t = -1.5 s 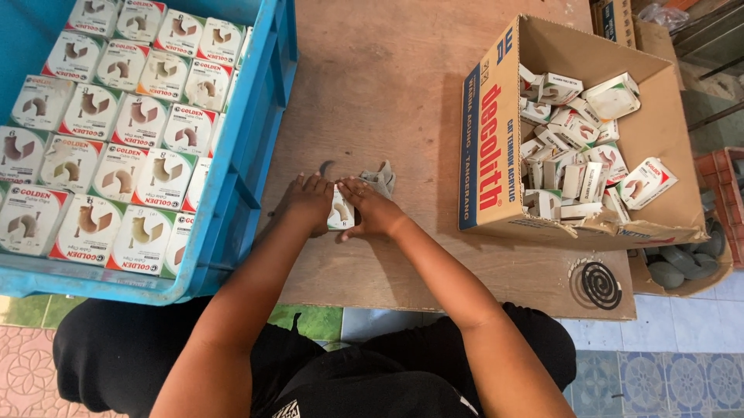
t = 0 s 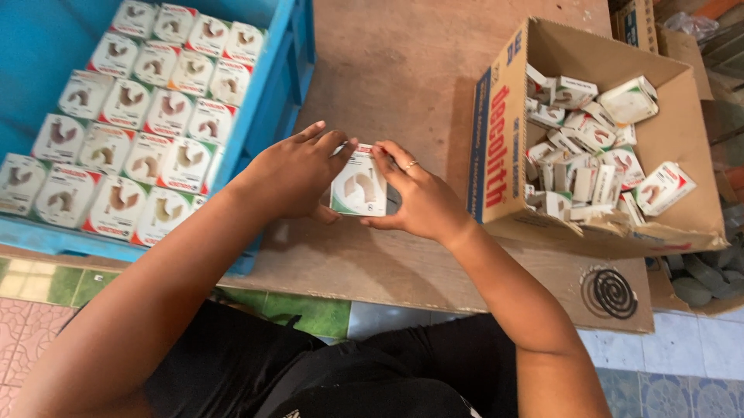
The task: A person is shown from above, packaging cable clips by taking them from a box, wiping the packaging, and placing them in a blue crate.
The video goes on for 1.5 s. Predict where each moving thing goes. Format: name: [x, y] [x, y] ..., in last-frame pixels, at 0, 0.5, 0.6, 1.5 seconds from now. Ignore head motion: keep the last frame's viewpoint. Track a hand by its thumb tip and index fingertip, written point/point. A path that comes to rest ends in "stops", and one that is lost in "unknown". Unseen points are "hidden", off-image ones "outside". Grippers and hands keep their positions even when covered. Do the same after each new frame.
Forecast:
stack of white cable clip boxes: [358, 181] [265, 112] [236, 98] [147, 100]
left hand: [337, 222]/[344, 154] [237, 164]/[245, 74] [208, 149]/[214, 60] [128, 137]/[135, 69]
right hand: [368, 228]/[373, 150] [282, 168]/[281, 73] [256, 154]/[248, 61] [171, 134]/[160, 71]

